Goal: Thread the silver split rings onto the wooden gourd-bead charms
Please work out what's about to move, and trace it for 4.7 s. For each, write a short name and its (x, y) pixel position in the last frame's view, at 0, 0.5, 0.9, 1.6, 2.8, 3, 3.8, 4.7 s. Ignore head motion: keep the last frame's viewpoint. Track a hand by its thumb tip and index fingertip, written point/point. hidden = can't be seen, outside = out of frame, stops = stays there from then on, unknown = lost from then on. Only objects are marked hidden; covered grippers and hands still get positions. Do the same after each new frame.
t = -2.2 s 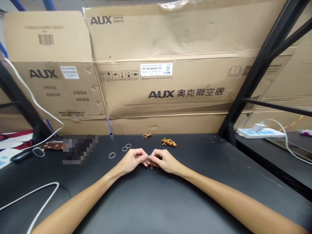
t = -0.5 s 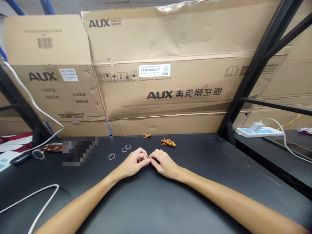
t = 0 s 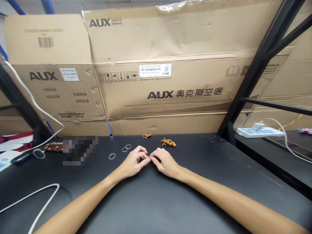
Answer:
wooden gourd-bead charm: (148, 158) (148, 158) (153, 160) (149, 158) (150, 158) (149, 158) (155, 135) (155, 135)
silver split ring: (125, 150) (125, 150) (125, 150) (125, 150) (125, 150) (125, 150) (125, 150) (133, 149)
silver split ring: (128, 146) (128, 146) (128, 146) (128, 146) (128, 146) (128, 146) (128, 146) (137, 147)
left hand: (150, 158)/(147, 164) (149, 159)/(148, 162) (148, 157)/(148, 161) (148, 159)/(148, 162) (147, 159)/(148, 163) (147, 159)/(147, 163) (145, 160)/(146, 152) (147, 162)/(147, 152)
right hand: (151, 157)/(150, 161) (151, 158)/(150, 161) (151, 155)/(151, 159) (151, 157)/(150, 160) (152, 155)/(151, 160) (152, 155)/(152, 157) (150, 160)/(149, 149) (150, 160)/(149, 150)

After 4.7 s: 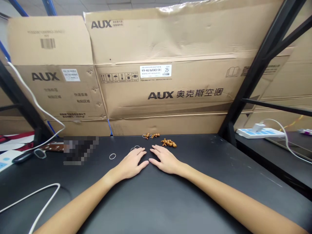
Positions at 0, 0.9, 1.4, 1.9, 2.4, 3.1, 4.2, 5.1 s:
silver split ring: (134, 150) (141, 153) (146, 156) stops
silver split ring: (137, 148) (153, 155) hidden hidden hidden (159, 143) (148, 151) (132, 147)
left hand: (147, 163)/(148, 153) (146, 161)/(151, 157) (146, 159)/(148, 157) (146, 159)/(147, 157) (146, 159)/(148, 157) (146, 159)/(148, 157) (146, 159)/(148, 158) (145, 158)/(145, 159)
right hand: (150, 160)/(150, 150) (152, 159)/(150, 152) (155, 157)/(153, 155) (153, 158)/(154, 156) (153, 156)/(158, 159) (160, 149)/(159, 146) (156, 154)/(148, 151) (157, 155)/(156, 153)

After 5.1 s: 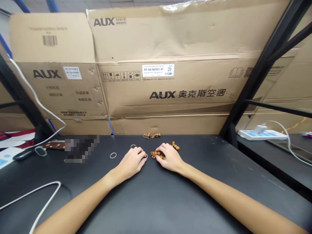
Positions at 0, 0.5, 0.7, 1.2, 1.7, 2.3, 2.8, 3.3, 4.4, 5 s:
wooden gourd-bead charm: (156, 154) (156, 154) (154, 155) (155, 155) (155, 154) (154, 153) (154, 153) (154, 154) (154, 156) (149, 161)
right hand: (158, 155)/(157, 153) (155, 155)/(154, 154) (155, 153)/(152, 152) (154, 156)/(153, 155) (156, 155)/(153, 154) (155, 154)/(153, 153) (153, 155)/(153, 153) (152, 156)/(151, 155) (153, 157)/(150, 157) (151, 162)/(150, 161)

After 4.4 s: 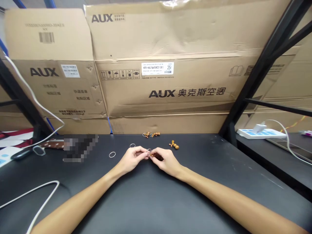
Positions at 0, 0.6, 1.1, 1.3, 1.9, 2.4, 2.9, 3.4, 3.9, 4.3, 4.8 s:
silver split ring: (149, 152) (149, 154) (150, 156) (153, 158) (153, 154) (152, 154) (152, 155) (149, 154) (147, 153) (146, 146) (148, 141)
wooden gourd-bead charm: (153, 155) (148, 160) (151, 163) (155, 164) (149, 163) (149, 162) (148, 162) (147, 166) (150, 157) (152, 146) (152, 138)
left hand: (148, 154)/(150, 154) (148, 153)/(148, 158) (151, 160)/(151, 154) (152, 163)/(153, 159) (152, 158)/(152, 163) (151, 156)/(151, 160) (151, 157)/(151, 162) (153, 163)/(151, 162) (145, 157)/(144, 160) (153, 167)/(154, 156) (150, 166)/(150, 153)
right hand: (152, 156)/(150, 156) (150, 161)/(149, 160) (152, 155)/(151, 157) (152, 155)/(151, 157) (155, 152)/(154, 155) (154, 150)/(154, 156) (153, 151)/(156, 158) (152, 156)/(155, 161) (158, 152)/(156, 152) (160, 150)/(157, 151) (154, 155)/(153, 149)

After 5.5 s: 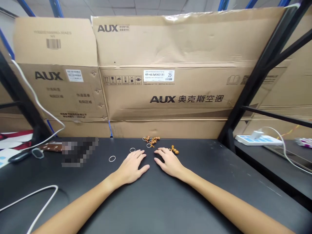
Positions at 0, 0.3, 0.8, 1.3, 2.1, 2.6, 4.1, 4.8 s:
silver split ring: (133, 150) (138, 151) (145, 160) (146, 157) (149, 160) (149, 159) (149, 162) (148, 162)
wooden gourd-bead charm: hidden (159, 151) (156, 162) (154, 164) (154, 162) (158, 159) (155, 163) (155, 164)
left hand: (148, 166)/(147, 155) (144, 160)/(141, 153) (146, 162)/(149, 163) (145, 157)/(146, 162) (150, 160)/(148, 163) (150, 160)/(149, 165) (153, 161)/(150, 166) (151, 158)/(148, 165)
right hand: (157, 159)/(155, 153) (158, 157)/(157, 152) (157, 161)/(154, 161) (155, 163)/(154, 164) (154, 161)/(152, 162) (155, 159)/(155, 159) (152, 166)/(150, 162) (152, 167)/(151, 163)

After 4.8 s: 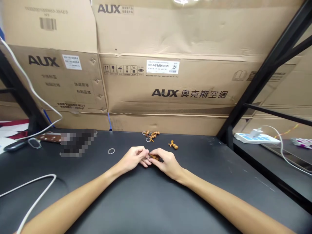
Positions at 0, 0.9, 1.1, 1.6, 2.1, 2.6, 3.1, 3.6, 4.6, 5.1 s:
wooden gourd-bead charm: (154, 157) (156, 155) (155, 154) (152, 158) (152, 160) (151, 164) (155, 158) (154, 159) (155, 155) (156, 155)
left hand: (150, 151)/(147, 158) (151, 153)/(149, 161) (151, 154)/(150, 162) (151, 154)/(150, 161) (151, 156)/(151, 163) (152, 157)/(148, 164) (151, 155)/(148, 163) (150, 154)/(148, 164) (152, 157)/(150, 165) (152, 158)/(149, 164)

